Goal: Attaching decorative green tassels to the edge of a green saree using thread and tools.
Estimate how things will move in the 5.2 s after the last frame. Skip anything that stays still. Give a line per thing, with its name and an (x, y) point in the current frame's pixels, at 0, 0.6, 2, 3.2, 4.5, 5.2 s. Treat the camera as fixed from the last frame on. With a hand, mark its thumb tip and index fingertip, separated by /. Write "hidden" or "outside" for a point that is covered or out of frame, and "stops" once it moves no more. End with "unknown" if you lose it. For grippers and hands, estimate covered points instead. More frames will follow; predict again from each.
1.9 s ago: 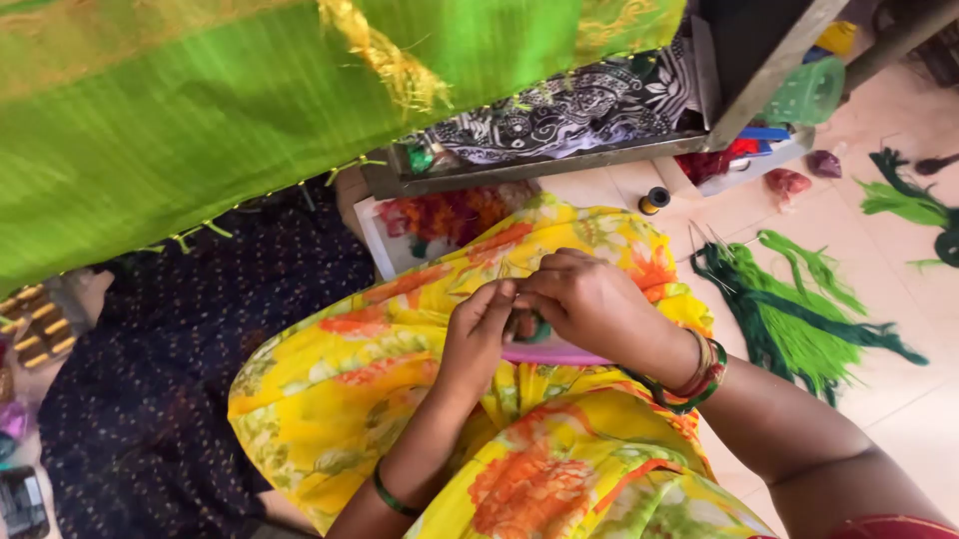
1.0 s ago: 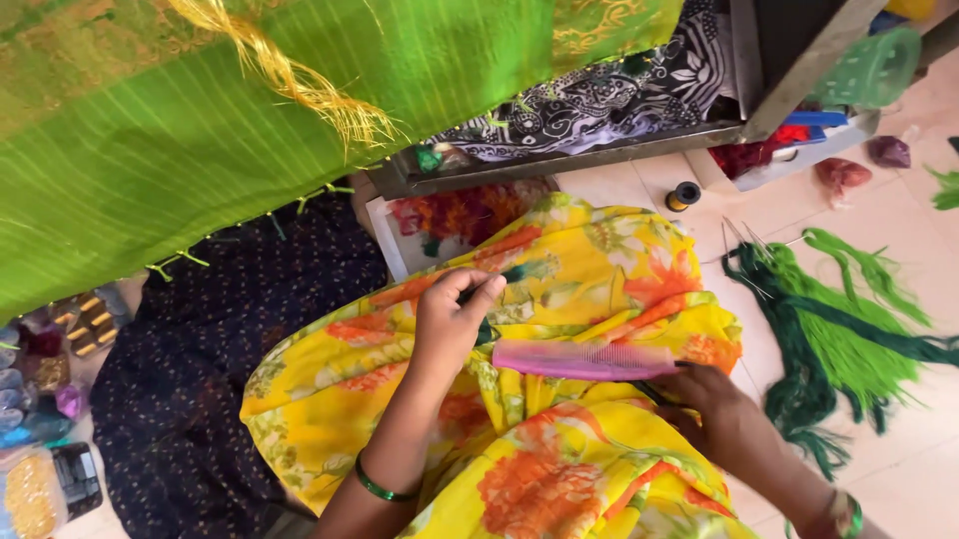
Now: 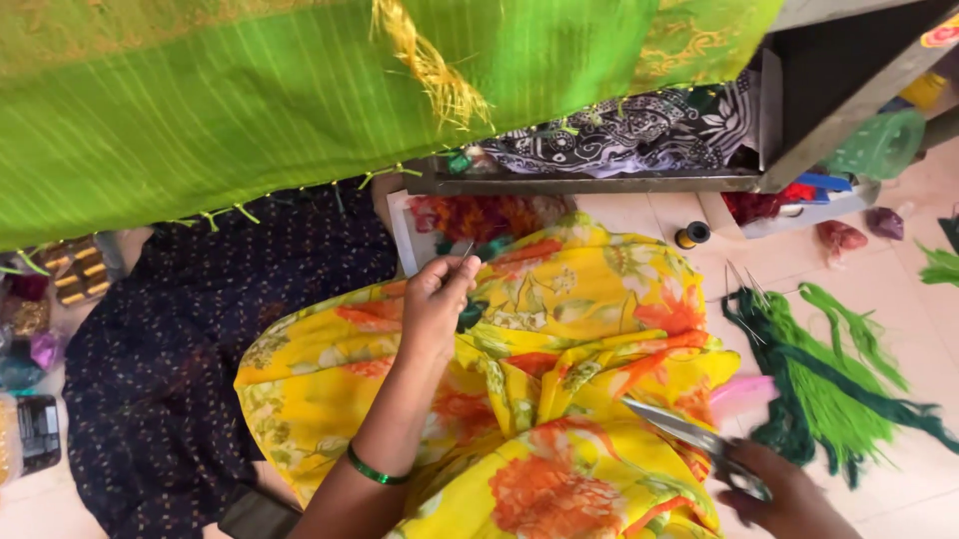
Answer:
pink comb: (740, 392) (740, 392) (769, 396) (579, 296) (630, 320) (630, 320)
black-handled scissors: (704, 443) (564, 336) (595, 372) stops
dark green tassel thread bundle: (474, 299) (494, 291) (369, 241) hidden (765, 299) (684, 233)
steel needle: (466, 253) (462, 261) (286, 233) hidden outside (688, 202)
left hand: (473, 263)/(477, 271) (489, 268)/(493, 278) (322, 224)/(336, 213) (505, 296)/(508, 293) (652, 179)/(649, 162) (662, 216)/(671, 196)
right hand: (729, 495)/(727, 456) (589, 407)/(588, 401) (713, 388)/(778, 405) (615, 331)/(608, 317) (932, 240)/(932, 217) (731, 224)/(711, 196)

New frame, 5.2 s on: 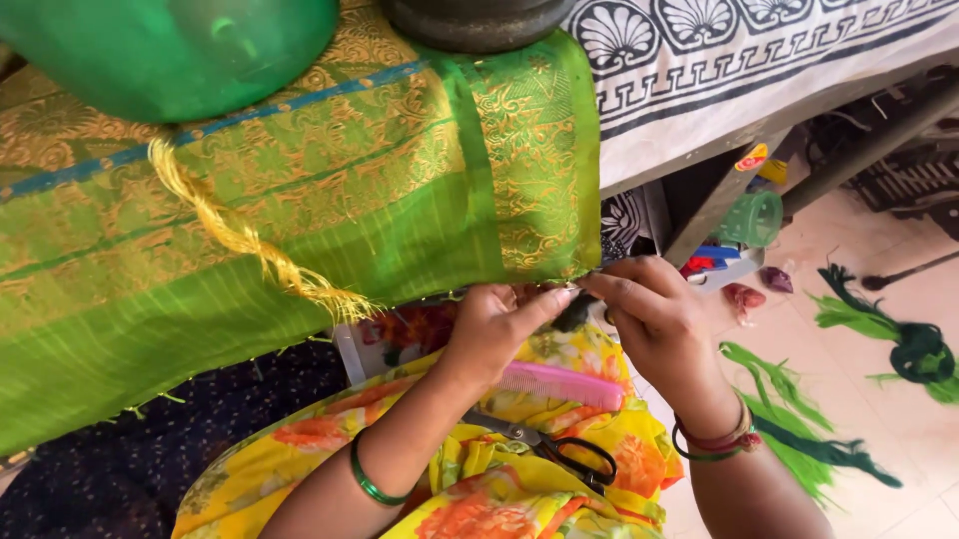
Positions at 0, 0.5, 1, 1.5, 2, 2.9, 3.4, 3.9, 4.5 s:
dark green tassel thread bundle: (577, 310) (599, 294) (593, 292) (593, 295) (591, 287) (605, 314) (613, 306) (589, 329) (596, 316)
steel needle: (575, 284) (573, 283) (573, 286) (572, 288) (588, 286) (620, 281) (607, 272) (609, 277) (632, 284)
left hand: (559, 296)/(564, 278) (564, 300)/(564, 290) (565, 301)/(569, 289) (565, 303)/(568, 290) (570, 301)/(570, 284) (583, 290)/(603, 279) (582, 273)/(592, 298) (598, 296)/(602, 283) (575, 286)/(573, 297)
right hand: (613, 297)/(590, 279) (619, 288)/(596, 270) (614, 287)/(591, 273) (613, 280)/(592, 266) (604, 291)/(601, 275) (644, 272)/(638, 261) (636, 274)/(651, 276) (636, 256)/(651, 252) (662, 270)/(680, 266)

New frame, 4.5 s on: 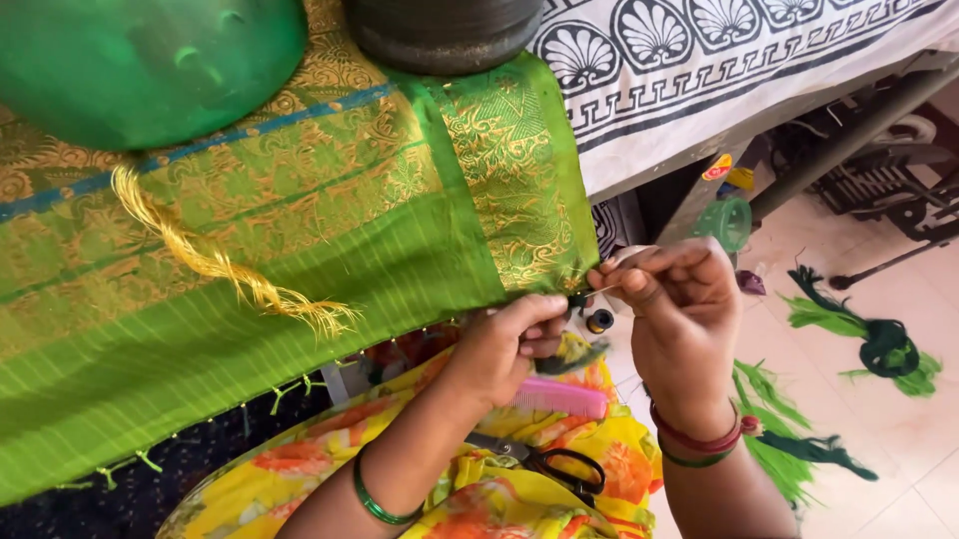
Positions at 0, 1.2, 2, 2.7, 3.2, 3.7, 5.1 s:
dark green tassel thread bundle: (572, 322) (714, 329) (651, 292) (715, 364) hidden hidden (536, 313)
steel needle: (604, 289) hidden (789, 296) hidden hidden hidden hidden
left hand: (551, 293)/(550, 305) (552, 335)/(547, 316) (575, 288)/(587, 315) (574, 322)/(575, 298) (555, 305)/(548, 267) (530, 304)/(530, 292) (530, 275)/(539, 267)
right hand: (631, 274)/(649, 269) (934, 456)/(947, 442) (851, 303)/(874, 312) (903, 358)/(940, 346) unknown

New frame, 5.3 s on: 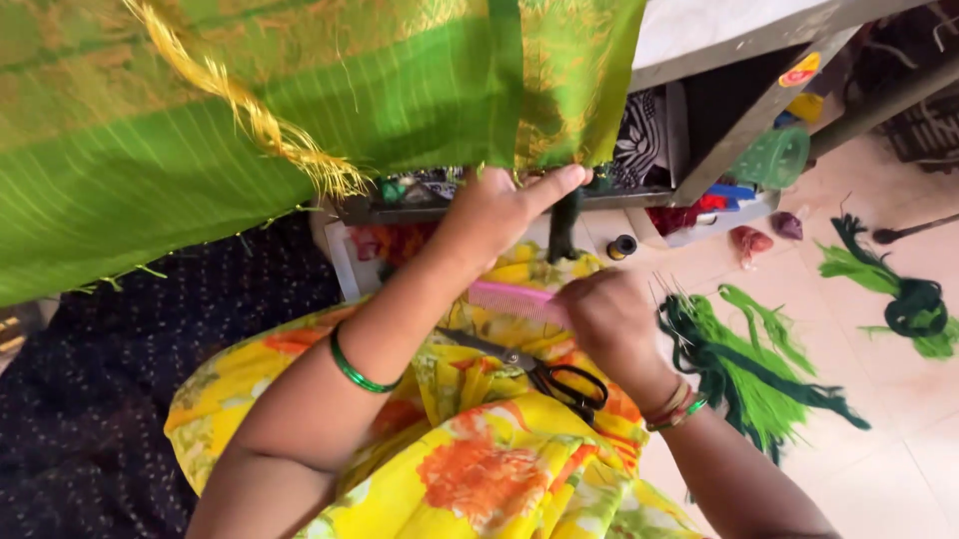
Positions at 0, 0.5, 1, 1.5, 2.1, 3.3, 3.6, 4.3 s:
pink comb: (512, 301) (556, 332) (680, 269) (692, 219) (690, 208) (508, 351) (536, 321) (536, 321)
dark green tassel thread bundle: (563, 228) (559, 225) (570, 232) (559, 245) (547, 262) (566, 232) (570, 223) (594, 237)
left hand: (575, 173)/(580, 162) (577, 171)/(593, 184) (584, 173)/(602, 198) (590, 186)/(602, 205) (594, 190)/(588, 213) (568, 202)/(580, 212) (576, 219)/(581, 217) (593, 188)/(605, 189)
right hand: (581, 292)/(583, 283) (586, 346)/(575, 328) (702, 289)/(690, 260) (663, 250)/(635, 231) (647, 239)/(629, 229) (567, 332)/(565, 321) (581, 185)/(574, 182) (609, 222)/(599, 236)

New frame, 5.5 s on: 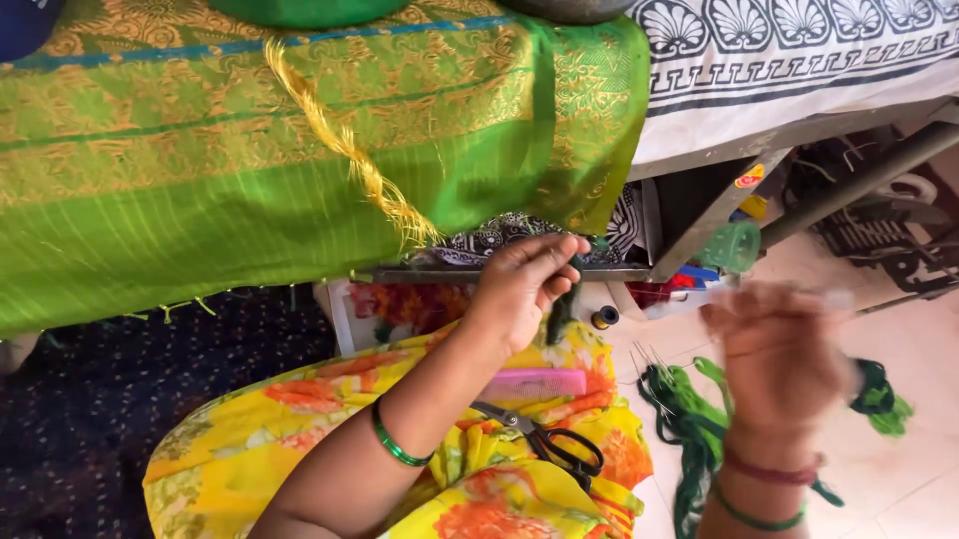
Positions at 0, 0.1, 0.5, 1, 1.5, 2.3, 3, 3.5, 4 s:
dark green tassel thread bundle: (562, 307) (556, 310) (571, 316) (565, 311) (539, 313) (546, 257) (578, 245) (559, 276) (541, 306)
left hand: (566, 247)/(577, 245) (560, 244)/(571, 243) (592, 262)/(603, 269) (590, 255)/(599, 258) (589, 272)/(584, 269) (571, 247)/(566, 243) (570, 249)/(574, 239) (578, 257)/(574, 249) (570, 264)/(573, 249)
right hand: (814, 331)/(800, 328) (920, 330)/(909, 342) (607, 321)/(593, 271) (586, 322)/(597, 293) (610, 241)/(601, 229) (585, 223)/(580, 203) (619, 277)/(603, 270) (592, 231)/(578, 222) (631, 274)/(619, 266)

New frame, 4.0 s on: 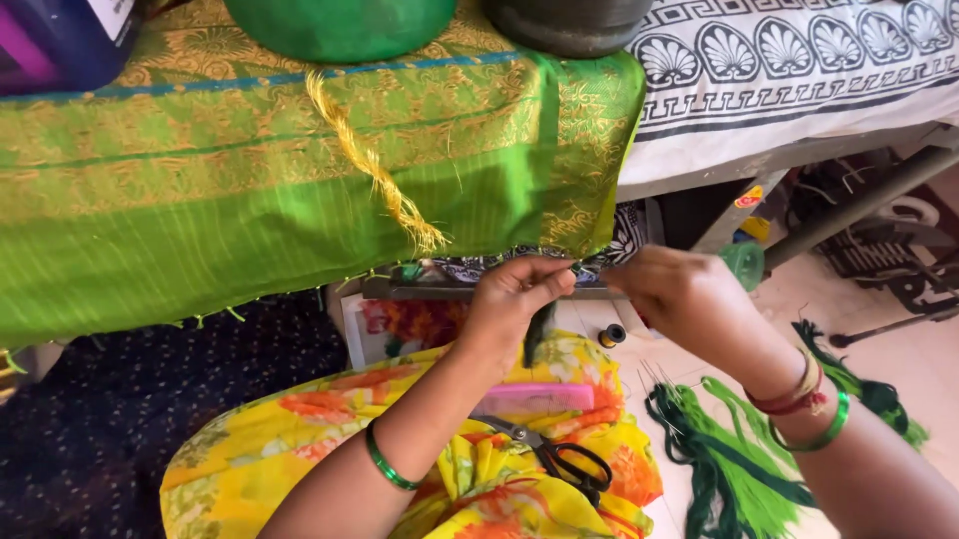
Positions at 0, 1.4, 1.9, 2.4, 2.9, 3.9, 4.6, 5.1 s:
dark green tassel thread bundle: (538, 322) hidden (564, 323) (570, 322) (569, 317) (586, 317) (592, 321) (596, 300)
left hand: (566, 282)/(569, 268) (583, 283)/(579, 274) (587, 282)/(586, 272) (576, 276)/(565, 277) (572, 279)/(565, 272) (590, 298)/(586, 298) (594, 305)/(590, 302) (605, 319)/(603, 299)
right hand: (622, 291)/(610, 283) (579, 244)/(571, 233) (612, 271)/(612, 261) (594, 280)/(592, 283) (591, 284)/(590, 286) (629, 289)/(618, 267) (625, 287)/(627, 279) (609, 303)/(609, 300)

